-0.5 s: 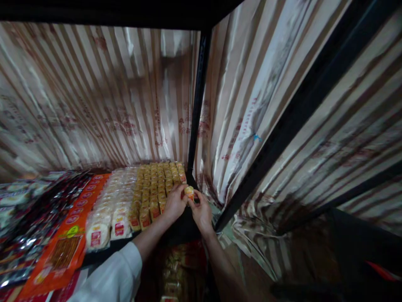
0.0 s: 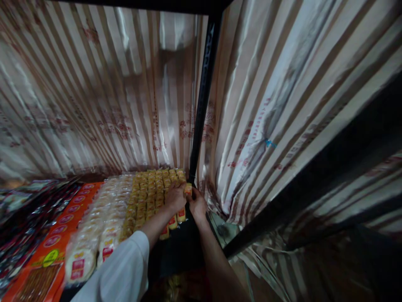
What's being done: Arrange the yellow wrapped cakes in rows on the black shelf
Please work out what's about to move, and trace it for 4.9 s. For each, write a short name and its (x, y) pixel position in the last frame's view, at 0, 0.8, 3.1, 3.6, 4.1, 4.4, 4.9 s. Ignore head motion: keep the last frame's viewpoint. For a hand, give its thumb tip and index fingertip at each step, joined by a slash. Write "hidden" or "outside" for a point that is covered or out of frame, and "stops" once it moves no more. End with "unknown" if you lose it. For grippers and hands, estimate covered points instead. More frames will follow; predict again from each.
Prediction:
yellow wrapped cake: hidden hidden hidden hidden outside (173, 292) (189, 224)
left hand: (184, 193)/(189, 185) (187, 193)/(188, 191) outside outside outside/(156, 291) (166, 292)/(169, 267) (184, 224)/(187, 210)

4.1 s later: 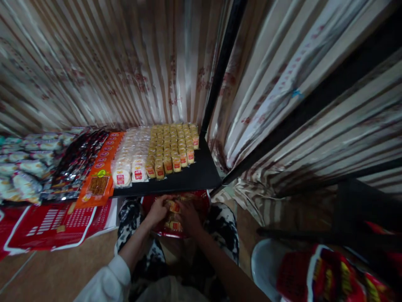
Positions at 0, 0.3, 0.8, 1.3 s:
yellow wrapped cake: (174, 206) (185, 196) (201, 161) (202, 142)
left hand: (170, 204)/(173, 198) (182, 194)/(183, 184) (196, 161)/(200, 152) (203, 151)/(207, 146)
right hand: (178, 214)/(175, 201) (186, 202)/(186, 191) (200, 167)/(204, 160) (203, 149)/(204, 145)

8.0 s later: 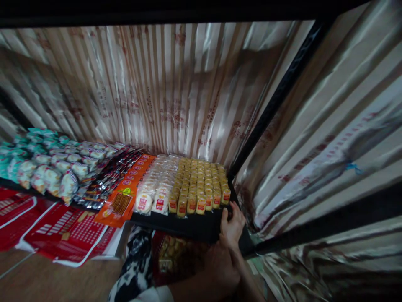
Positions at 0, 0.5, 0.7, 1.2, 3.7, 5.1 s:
stack of dark red and silver snack packets: (110, 176) (110, 176) (110, 176) (110, 176) (113, 169) (112, 165)
left hand: (232, 251)/(223, 237) (192, 234)/(199, 225) (175, 226)/(182, 218) (103, 187)/(111, 181) (108, 169)/(110, 163) (107, 169)/(109, 163)
right hand: (227, 209)/(229, 203) (202, 197)/(204, 190) (190, 197)/(193, 189) (135, 191)/(139, 186) (118, 168)/(123, 169) (120, 162)/(128, 160)

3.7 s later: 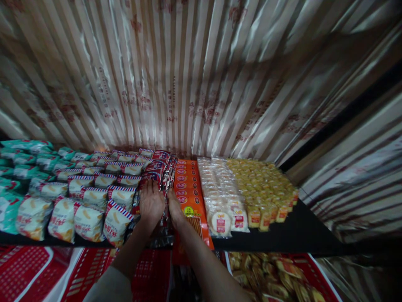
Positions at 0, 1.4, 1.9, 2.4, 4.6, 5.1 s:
stack of dark red and silver snack packets: (160, 189) (155, 183) (157, 181) (156, 181) (157, 190) (158, 189)
left hand: (159, 191)/(155, 182) (157, 191)/(153, 182) (157, 191)/(153, 182) (156, 191)/(153, 182) (154, 178)/(144, 177) (157, 180)/(147, 177)
right hand: (171, 188)/(168, 185) (167, 178)/(170, 172) (164, 176)/(165, 172) unknown

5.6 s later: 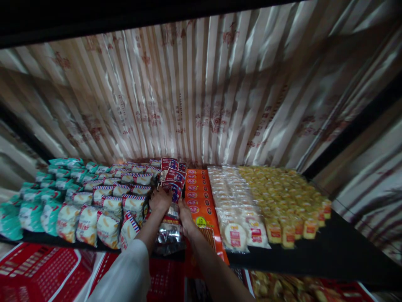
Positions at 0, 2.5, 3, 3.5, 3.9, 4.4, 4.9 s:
stack of dark red and silver snack packets: (171, 197) (171, 201) (172, 202) (167, 198) (164, 204) stops

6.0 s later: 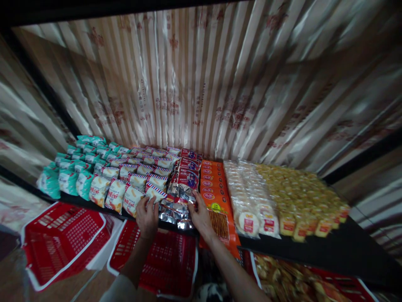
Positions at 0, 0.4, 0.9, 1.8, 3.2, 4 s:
white snack bag with striped edge: (155, 195) (153, 199) (153, 204) stops
stack of orange snack packets: (216, 204) (216, 204) (209, 205) (207, 202) (205, 202) (203, 202)
left hand: (155, 204)/(154, 197) (159, 209)/(154, 200) (216, 263)/(224, 255) (236, 245)/(233, 221) (230, 238)/(227, 224) (224, 234)/(225, 220)
right hand: (190, 203)/(192, 192) (189, 203)/(191, 191) (213, 199)/(215, 186) (203, 189)/(211, 180) (202, 188)/(208, 179) (206, 180)/(207, 172)

